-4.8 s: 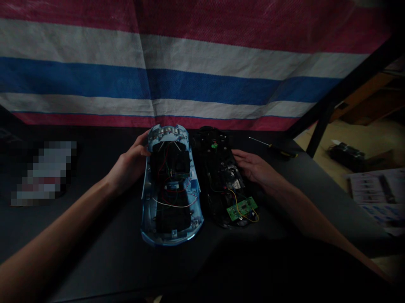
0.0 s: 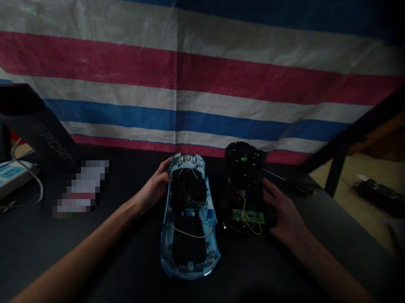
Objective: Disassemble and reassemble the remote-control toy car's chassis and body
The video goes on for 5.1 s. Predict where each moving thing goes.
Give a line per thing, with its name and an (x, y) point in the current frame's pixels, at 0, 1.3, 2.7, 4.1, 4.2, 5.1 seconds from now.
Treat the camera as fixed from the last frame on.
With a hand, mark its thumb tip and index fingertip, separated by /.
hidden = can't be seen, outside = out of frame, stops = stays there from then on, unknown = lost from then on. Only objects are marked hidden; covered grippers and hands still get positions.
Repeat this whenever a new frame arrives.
black toy car chassis: hidden (252, 190) (196, 213) (189, 212) stops
blue toy car body shell: (189, 215) (189, 214) (176, 219) (165, 205) stops
small black screwdriver: (223, 221) (223, 221) hidden hidden (220, 196) (230, 205)

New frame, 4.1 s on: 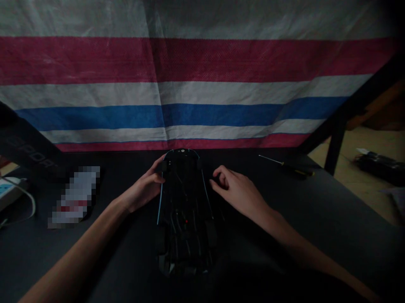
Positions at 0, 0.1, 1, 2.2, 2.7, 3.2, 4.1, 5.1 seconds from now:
small black screwdriver: hidden (217, 188) (227, 197) (217, 185) (232, 176) (225, 179) (200, 166) (210, 172)
right hand: (212, 182)/(215, 180) (211, 187)/(213, 184) (218, 207)/(217, 209) (205, 188)/(202, 187) (231, 160)/(228, 170) (234, 169)/(225, 171) (195, 157)/(195, 158) (206, 170)/(203, 166)

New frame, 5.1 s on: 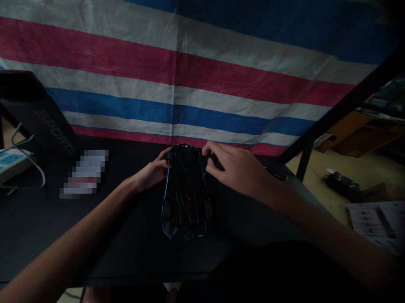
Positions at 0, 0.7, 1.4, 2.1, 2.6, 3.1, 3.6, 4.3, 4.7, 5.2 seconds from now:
small black screwdriver: (212, 159) (211, 159) (208, 157) (210, 157) (211, 158) (212, 158) (215, 160) (217, 161) (226, 155) (242, 179)
right hand: (208, 159)/(205, 157) (206, 159)/(202, 157) (208, 162)/(203, 156) (206, 160)/(202, 156) (207, 157)/(206, 156) (204, 159)/(205, 159) (210, 158)/(210, 160) (214, 155)/(213, 157) (221, 136)/(229, 150) (236, 184)/(235, 182)

